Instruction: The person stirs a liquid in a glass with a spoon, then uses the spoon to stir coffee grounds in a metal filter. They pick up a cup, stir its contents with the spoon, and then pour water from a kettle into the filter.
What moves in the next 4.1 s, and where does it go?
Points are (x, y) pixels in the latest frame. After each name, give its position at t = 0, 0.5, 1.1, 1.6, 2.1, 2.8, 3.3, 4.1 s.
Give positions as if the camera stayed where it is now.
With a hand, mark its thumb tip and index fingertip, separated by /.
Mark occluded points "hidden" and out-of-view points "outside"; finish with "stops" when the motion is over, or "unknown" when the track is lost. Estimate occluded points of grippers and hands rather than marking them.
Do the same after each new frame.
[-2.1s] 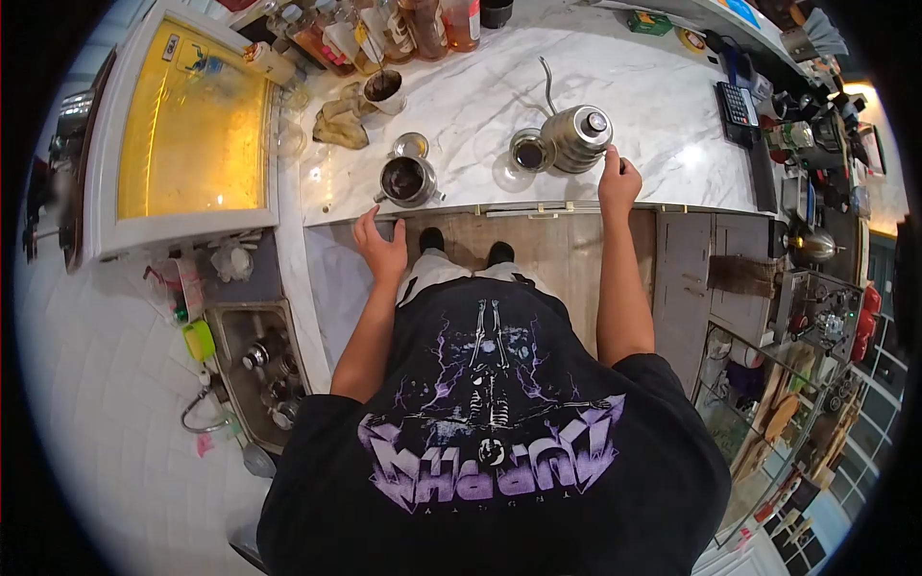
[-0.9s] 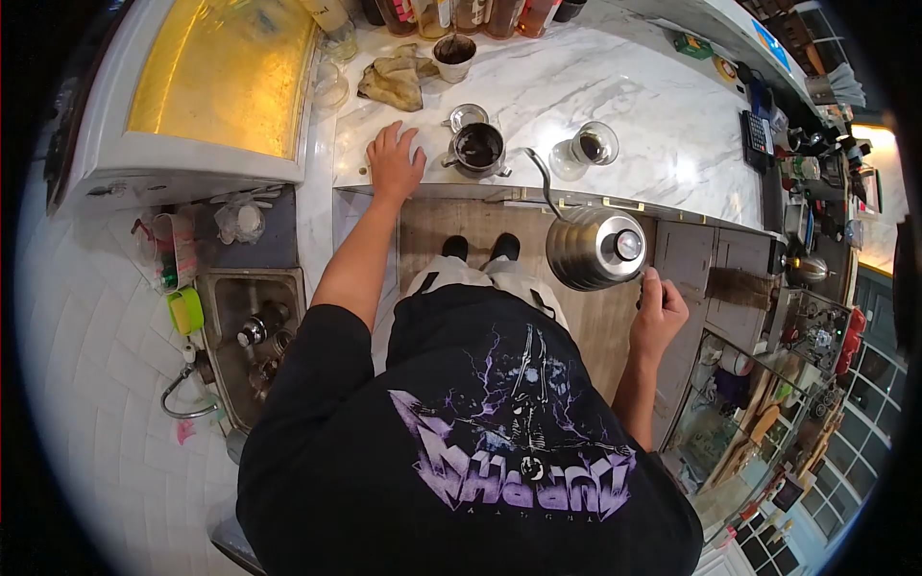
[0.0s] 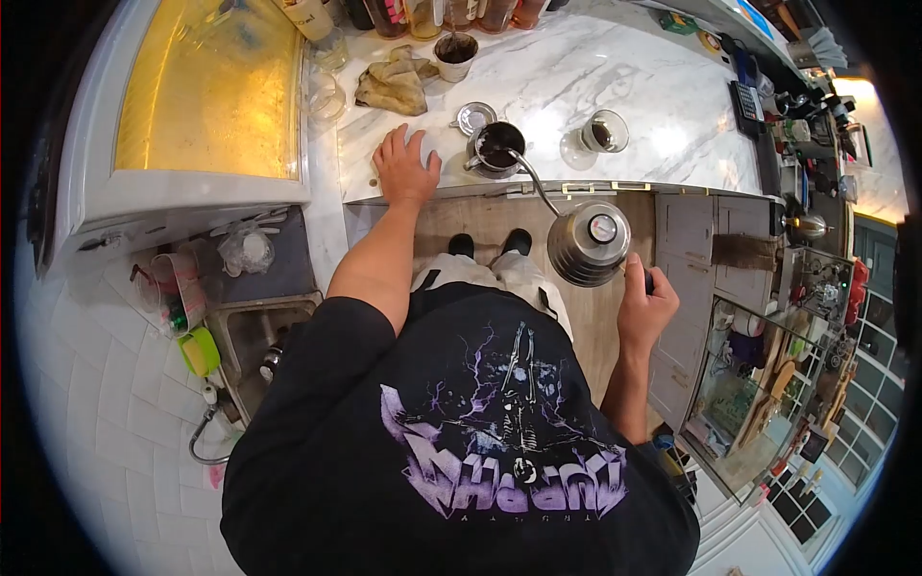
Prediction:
steel gooseneck kettle: (588, 243) (598, 248) (608, 249) (599, 252) (600, 240) (593, 235) (609, 246) (610, 242)
right hand: (634, 257)/(632, 284) (643, 264)/(643, 294) (656, 268)/(653, 296) (642, 266)/(647, 298) (645, 252)/(644, 282) (636, 248)/(642, 283) (651, 258)/(655, 292) (650, 255)/(652, 282)

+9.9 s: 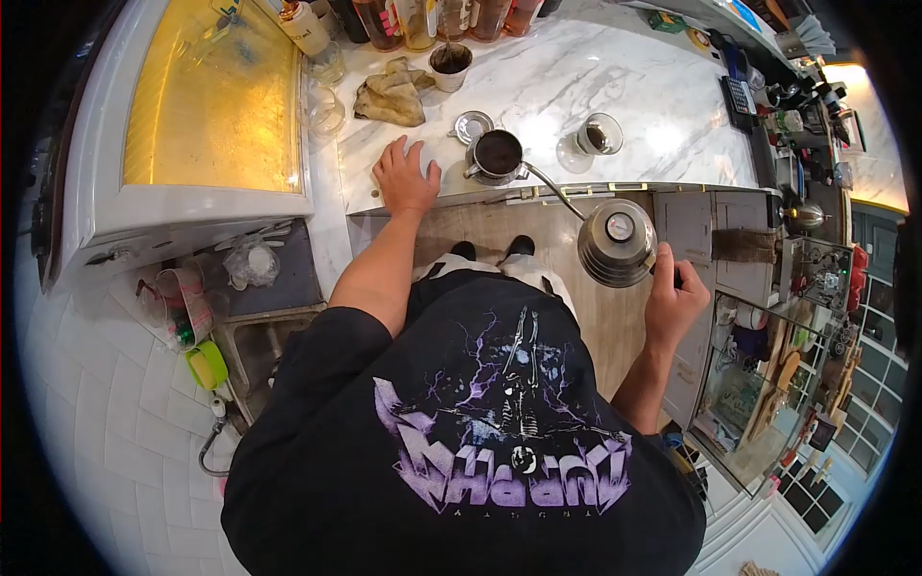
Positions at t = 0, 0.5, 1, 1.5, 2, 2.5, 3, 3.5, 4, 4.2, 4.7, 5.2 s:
steel gooseneck kettle: (617, 242) (615, 244) (608, 240) (600, 235) (588, 229) (642, 215) (685, 137) (626, 64) (572, 61) (564, 68) (555, 73) (552, 70)
right hand: (664, 246)/(660, 276) (663, 248)/(659, 279) (660, 242)/(654, 271) (657, 238)/(646, 262) (647, 239)/(637, 267) (702, 238)/(688, 258) (739, 159)/(725, 180) (678, 61)/(679, 90) (612, 42)/(622, 69) (602, 49)/(613, 74) (595, 56)/(602, 81) (596, 56)/(603, 64)

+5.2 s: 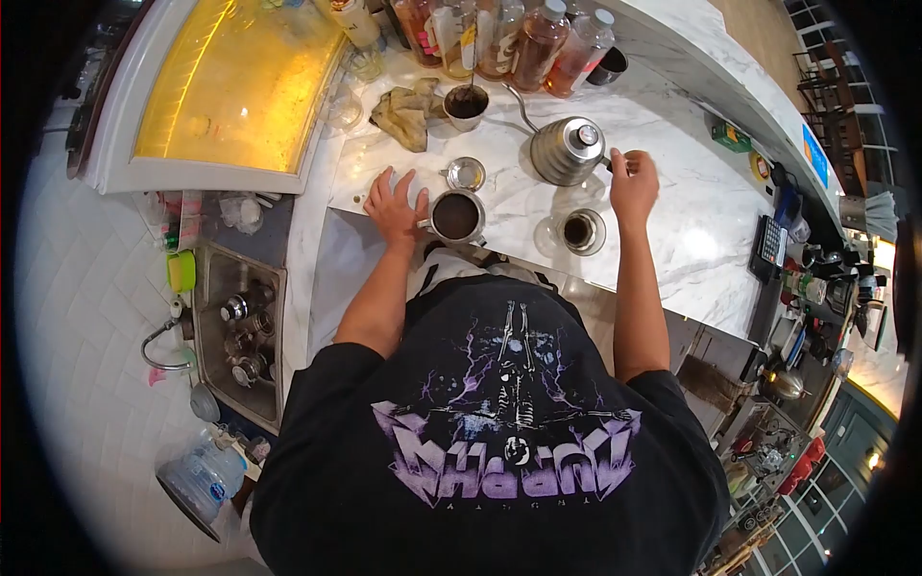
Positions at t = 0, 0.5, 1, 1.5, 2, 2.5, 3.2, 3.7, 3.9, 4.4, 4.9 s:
long metal bar spoon: (474, 65) (479, 56) (487, 57) (550, 142) (514, 240) (489, 240) (459, 259) (479, 218) (490, 211) (486, 214) (494, 207)
left hand: (425, 192)/(412, 172) (402, 195)/(395, 173) (398, 200)/(394, 175) (398, 200)/(396, 174) (418, 223)/(420, 203) (419, 232)/(418, 220) (420, 229)/(417, 219) (426, 220)/(425, 201) (448, 220)/(450, 200) (469, 227)/(470, 216) (477, 231)/(472, 222)
right hand: (615, 150)/(621, 161) (476, 54)/(492, 47) (473, 55)/(481, 58) (545, 129)/(545, 124) (496, 242)/(498, 232) (473, 242)/(478, 239) (440, 259)/(448, 261) (487, 220)/(494, 218) (483, 219)/(494, 221) (462, 233)/(474, 220) (479, 226)/(489, 220)

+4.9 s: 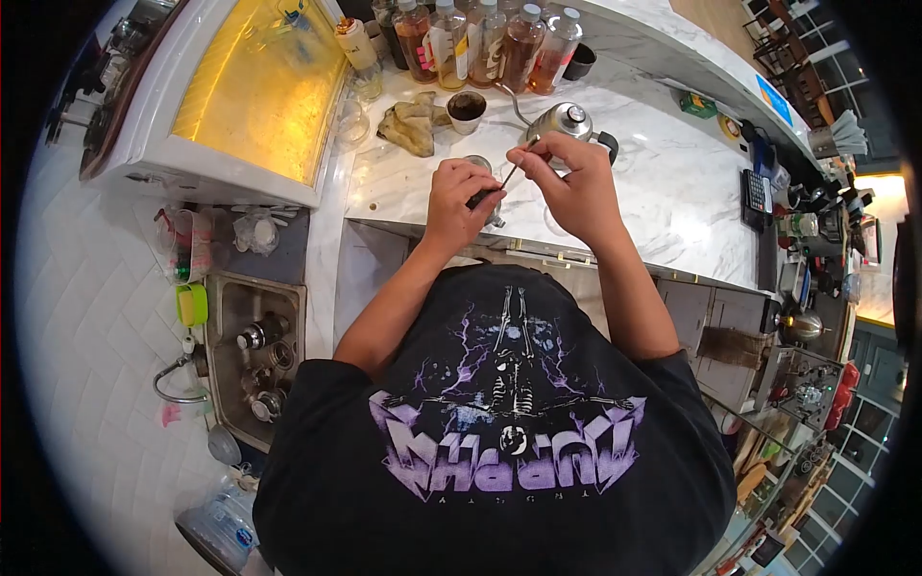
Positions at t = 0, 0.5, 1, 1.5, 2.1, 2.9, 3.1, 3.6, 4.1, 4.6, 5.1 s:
long metal bar spoon: (514, 168) (503, 160) (490, 151) (483, 141) (495, 149) (502, 151) (502, 148) (486, 145) (497, 152) (506, 157) (507, 151)
left hand: (501, 196)/(496, 187) (489, 198)/(485, 190) (474, 191)/(472, 183) unknown
right hand: (515, 159)/(521, 157) (503, 146)/(509, 145) (491, 136)/(490, 125) (476, 124)/(495, 122) (485, 121)/(500, 114) (498, 120)/(513, 127) (502, 125)/(505, 120) (484, 128)/(501, 124) (496, 142)/(500, 130) (495, 129)/(521, 129) (500, 117)/(527, 124)

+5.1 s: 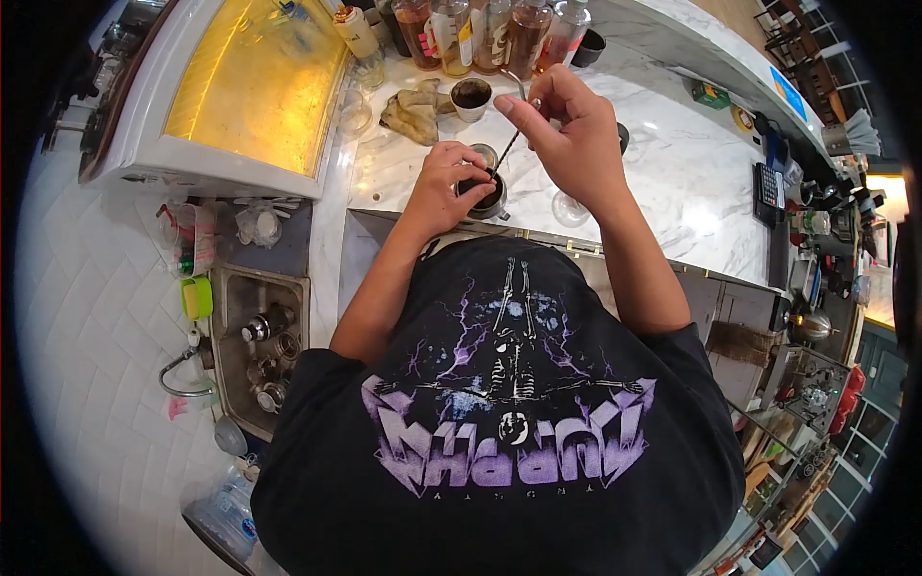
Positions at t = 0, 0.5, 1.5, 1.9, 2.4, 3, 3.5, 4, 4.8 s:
long metal bar spoon: (511, 141) (493, 141) (485, 145) (499, 154) (499, 152) (499, 149) (499, 158) (485, 158) (483, 163)
left hand: (489, 192)/(486, 183) (479, 175)/(479, 164) (469, 177)/(470, 166) (495, 179)/(494, 169) (483, 200)/(477, 192) (496, 182)/(496, 171) (498, 204)/(497, 196) (483, 173)/(479, 164) (474, 181)/(468, 172)
right hand: (501, 106)/(531, 114) (492, 131)/(496, 118) (492, 132)/(494, 116) (486, 145)/(500, 131) (497, 133)/(503, 125) (483, 135)/(492, 122) (482, 142)/(489, 131) (483, 154)/(490, 143) (481, 165)/(488, 154)

